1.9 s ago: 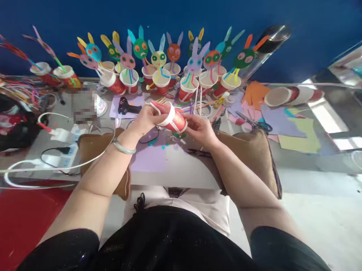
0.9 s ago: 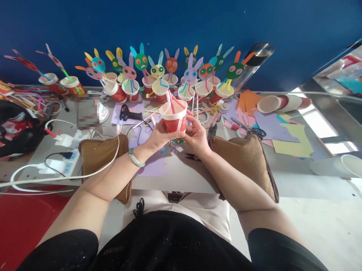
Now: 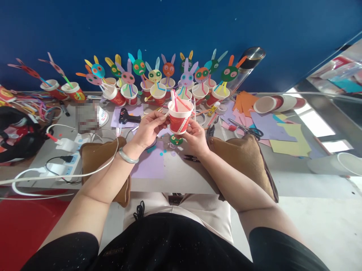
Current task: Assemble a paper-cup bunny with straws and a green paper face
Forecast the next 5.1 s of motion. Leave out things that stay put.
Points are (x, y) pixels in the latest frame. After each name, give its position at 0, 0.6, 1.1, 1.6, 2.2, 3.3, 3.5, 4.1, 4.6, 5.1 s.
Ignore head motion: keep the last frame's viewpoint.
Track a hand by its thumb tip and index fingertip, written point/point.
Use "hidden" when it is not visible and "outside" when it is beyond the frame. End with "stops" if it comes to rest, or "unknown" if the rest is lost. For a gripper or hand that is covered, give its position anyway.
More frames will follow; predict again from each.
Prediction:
red paper cup with pink straws: (180, 117) (169, 124) (167, 129) (166, 129) (166, 130) (175, 131) (175, 132) (175, 129) (172, 128) (177, 132)
left hand: (167, 115)/(161, 120) (161, 110)/(158, 109) (165, 114)/(162, 111) (164, 113)/(165, 112) (165, 115)/(166, 107) (180, 151)/(178, 113) (183, 149)/(181, 117) (182, 145)/(180, 120) (181, 145)/(179, 121) (182, 145)/(183, 123)
right hand: (176, 129)/(179, 121) (171, 133)/(174, 125) (169, 137)/(171, 129) (169, 137)/(171, 130) (170, 139)/(169, 131) (174, 140)/(175, 130) (173, 140)/(180, 126) (171, 138)/(184, 129) (171, 137)/(183, 130) (189, 131)/(190, 117)

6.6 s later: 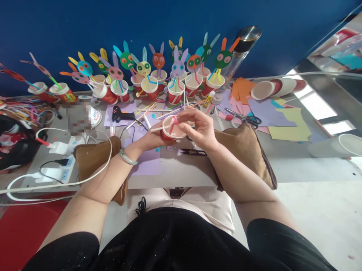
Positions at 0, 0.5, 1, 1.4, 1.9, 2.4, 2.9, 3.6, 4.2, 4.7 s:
red paper cup with pink straws: (173, 129) (165, 119) (163, 118) (167, 121) (173, 133) (176, 136) (175, 132) (175, 131) stops
left hand: (178, 141)/(179, 125) (175, 134)/(170, 124) (173, 133)/(170, 123) (175, 137)/(171, 127) (174, 151)/(178, 139) (177, 153)/(182, 136) (177, 150)/(179, 138) (179, 147)/(180, 133) stops
right hand: (176, 125)/(177, 119) (175, 119)/(177, 120) (175, 121)/(178, 123) (179, 118)/(179, 117) (177, 129)/(176, 120) (173, 128)/(182, 123) (174, 128)/(180, 122) (177, 121)/(180, 122) (178, 119)/(179, 121) (179, 116)/(180, 104)

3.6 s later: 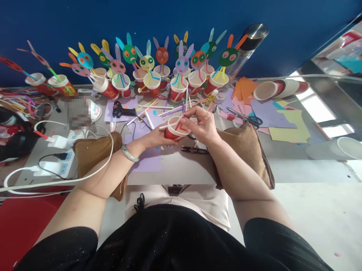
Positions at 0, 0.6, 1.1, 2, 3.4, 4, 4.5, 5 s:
left hand: (181, 145)/(182, 131) (181, 145)/(182, 127) (182, 143)/(182, 128) (182, 140)/(179, 126) (180, 145)/(181, 125) (184, 143)/(180, 130) (183, 143)/(181, 129) (184, 143)/(182, 123)
right hand: (179, 118)/(182, 119) (181, 116)/(181, 118) (182, 114)/(184, 101) (186, 109)/(180, 109) (181, 116)/(181, 110) (181, 116)/(185, 117) (184, 114)/(184, 105) (191, 107)/(184, 107)

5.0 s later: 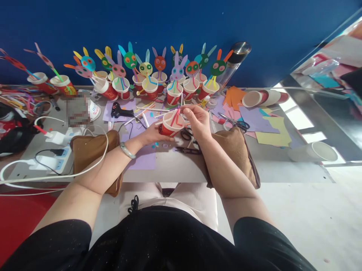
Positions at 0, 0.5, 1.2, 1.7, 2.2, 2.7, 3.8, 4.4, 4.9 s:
red paper cup with pink straws: (171, 124) (173, 128) (173, 127) (175, 135) (174, 135) (170, 141) (167, 138) (162, 135) (163, 134)
left hand: (177, 142)/(177, 124) (177, 145)/(178, 125) (177, 143)/(178, 128) (177, 141)/(179, 135) (176, 140)/(181, 134) (168, 125)/(170, 121) (170, 127)/(168, 123) (168, 122)/(166, 123) (167, 120)/(164, 121)
right hand: (184, 109)/(179, 110) (175, 116)/(178, 119) (175, 119)/(175, 113) (175, 116)/(179, 120) (174, 117)/(178, 120) (167, 124)/(171, 126) (172, 116)/(172, 113) (160, 134)/(165, 118) (161, 132)/(165, 115)

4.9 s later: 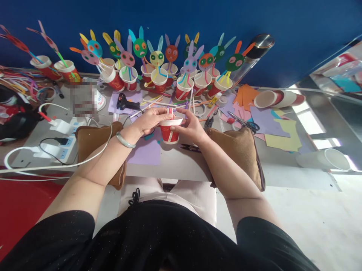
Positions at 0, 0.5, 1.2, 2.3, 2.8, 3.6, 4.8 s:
red paper cup with pink straws: (170, 129) (167, 124) (169, 131) (171, 127) (169, 129) (165, 114) (168, 125)
left hand: (176, 115)/(173, 116) (171, 107)/(169, 111) (176, 113)/(171, 118) (177, 117)/(173, 117) (175, 118)/(171, 117) (163, 96)/(162, 102) (175, 115)/(169, 111)
right hand: (169, 128)/(173, 110) (172, 126)/(175, 109) (188, 107)/(185, 113) (168, 133)/(173, 111) (167, 135)/(173, 115) (185, 110)/(181, 117) (175, 115)/(179, 122)

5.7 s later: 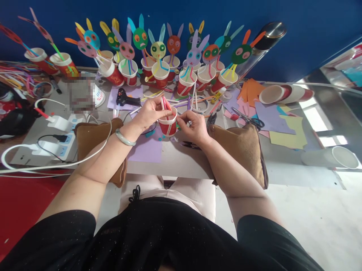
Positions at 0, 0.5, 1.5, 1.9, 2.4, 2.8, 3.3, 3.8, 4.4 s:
red paper cup with pink straws: (168, 123) (167, 123) (166, 127) (165, 130) (173, 123) (177, 115) (181, 110) (178, 110) (174, 113)
left hand: (178, 112)/(169, 109) (179, 112)/(169, 109) (178, 116)/(167, 113) (177, 121)/(168, 115) (172, 98)/(169, 103) (178, 122)/(173, 100) (175, 108)/(166, 104) (172, 104)/(165, 103) (164, 102)/(165, 100)
right hand: (174, 118)/(179, 124) (175, 119)/(179, 125) (175, 121)/(173, 122) (176, 123)/(173, 124) (181, 114)/(180, 116) (187, 108)/(185, 111) (191, 106)/(190, 107) (187, 109)/(187, 110) (184, 113)/(184, 115)

